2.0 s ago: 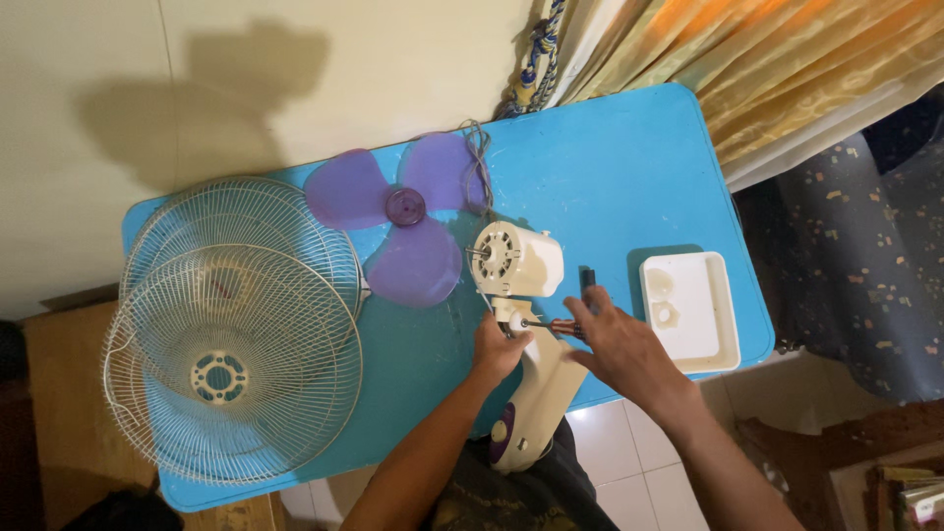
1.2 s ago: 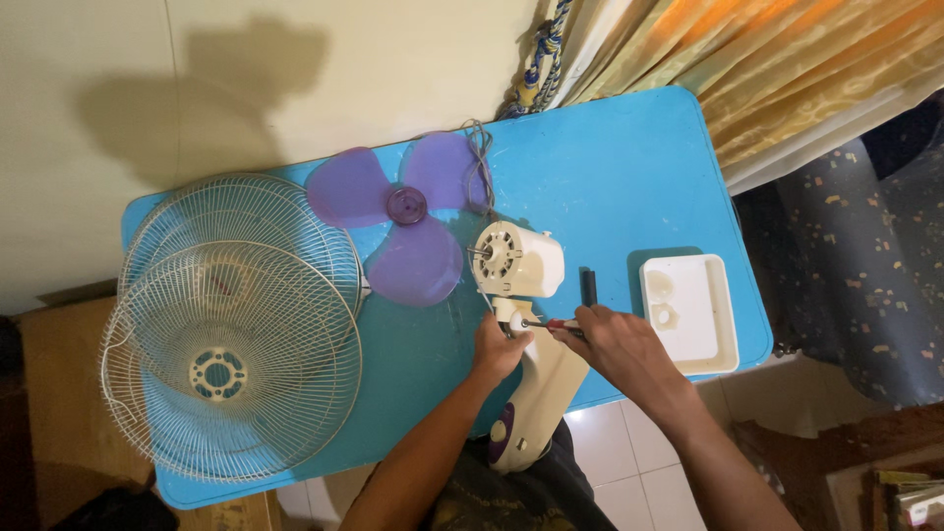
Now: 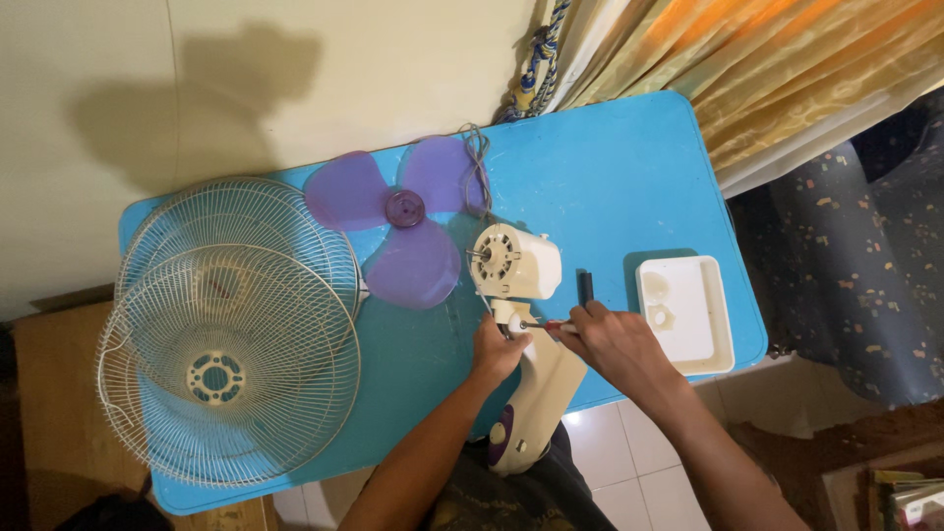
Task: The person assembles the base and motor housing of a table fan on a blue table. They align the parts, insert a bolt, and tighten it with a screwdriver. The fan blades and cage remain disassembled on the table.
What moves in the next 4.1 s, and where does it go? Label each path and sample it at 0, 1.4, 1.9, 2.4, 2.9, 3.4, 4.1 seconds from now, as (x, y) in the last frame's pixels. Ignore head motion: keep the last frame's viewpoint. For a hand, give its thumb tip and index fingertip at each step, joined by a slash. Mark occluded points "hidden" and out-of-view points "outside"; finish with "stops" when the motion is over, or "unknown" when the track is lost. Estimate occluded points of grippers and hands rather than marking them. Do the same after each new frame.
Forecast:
right hand: (554, 334)/(586, 331) (567, 337)/(574, 317) (564, 344)/(577, 333) (559, 330)/(582, 320) (566, 337)/(570, 330) (552, 331)/(585, 337) (570, 350)/(579, 332)

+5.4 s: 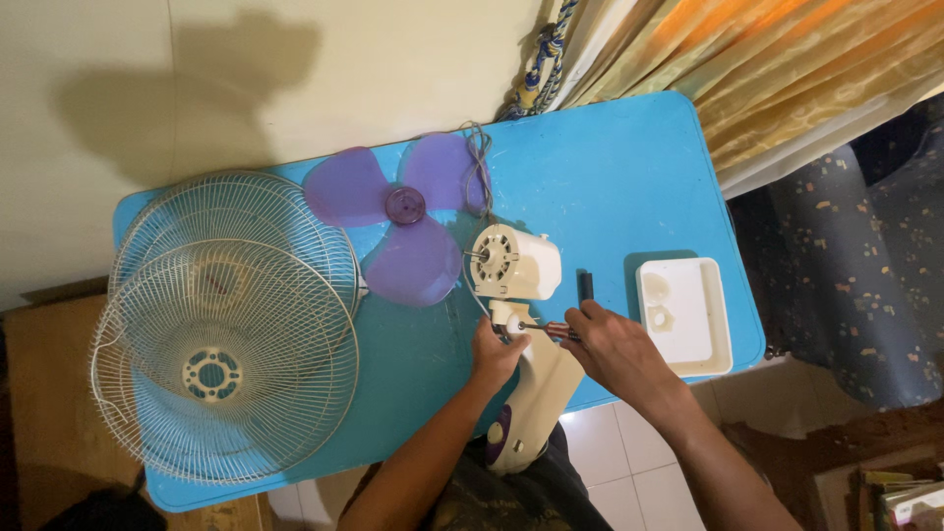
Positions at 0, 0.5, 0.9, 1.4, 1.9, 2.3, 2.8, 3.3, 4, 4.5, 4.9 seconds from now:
right hand: (560, 345)/(577, 328) (562, 345)/(574, 318) (571, 338)/(563, 329) (552, 332)/(579, 332) (568, 336)/(562, 326) (563, 341)/(575, 328) (569, 338)/(560, 323) (577, 341)/(557, 327) (552, 333)/(551, 333) stops

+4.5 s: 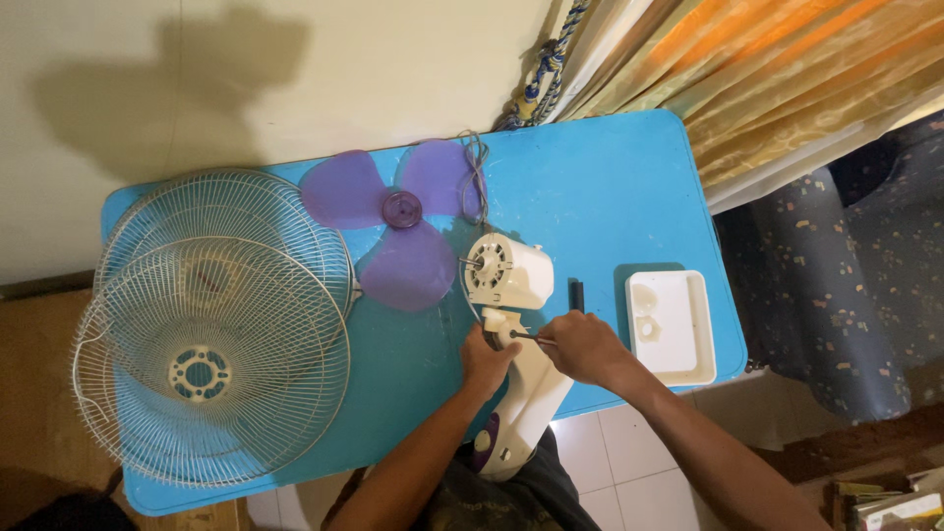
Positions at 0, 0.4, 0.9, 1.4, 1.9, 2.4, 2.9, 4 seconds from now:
red-handled screwdriver: (543, 341) (541, 341) (570, 335) (597, 317) (605, 301) (601, 301) (601, 302) (584, 307)
cream fan base with motor housing: (525, 357) (525, 359) (521, 357) (519, 357) (522, 355) (526, 350) (525, 348) (513, 335)
left hand: (519, 345)/(500, 326) (519, 347)/(500, 331) (516, 343)/(500, 327) (517, 341)/(503, 323) (512, 344)/(504, 327) (517, 341)/(503, 327) (516, 339)/(503, 319) (492, 349)/(476, 336)
right hand: (541, 343)/(540, 342) (545, 350)/(542, 345) (570, 342)/(584, 345) (599, 340)/(610, 325) (606, 317)/(613, 310) (597, 325)/(609, 310) (592, 321)/(609, 303) (498, 336)/(528, 302)

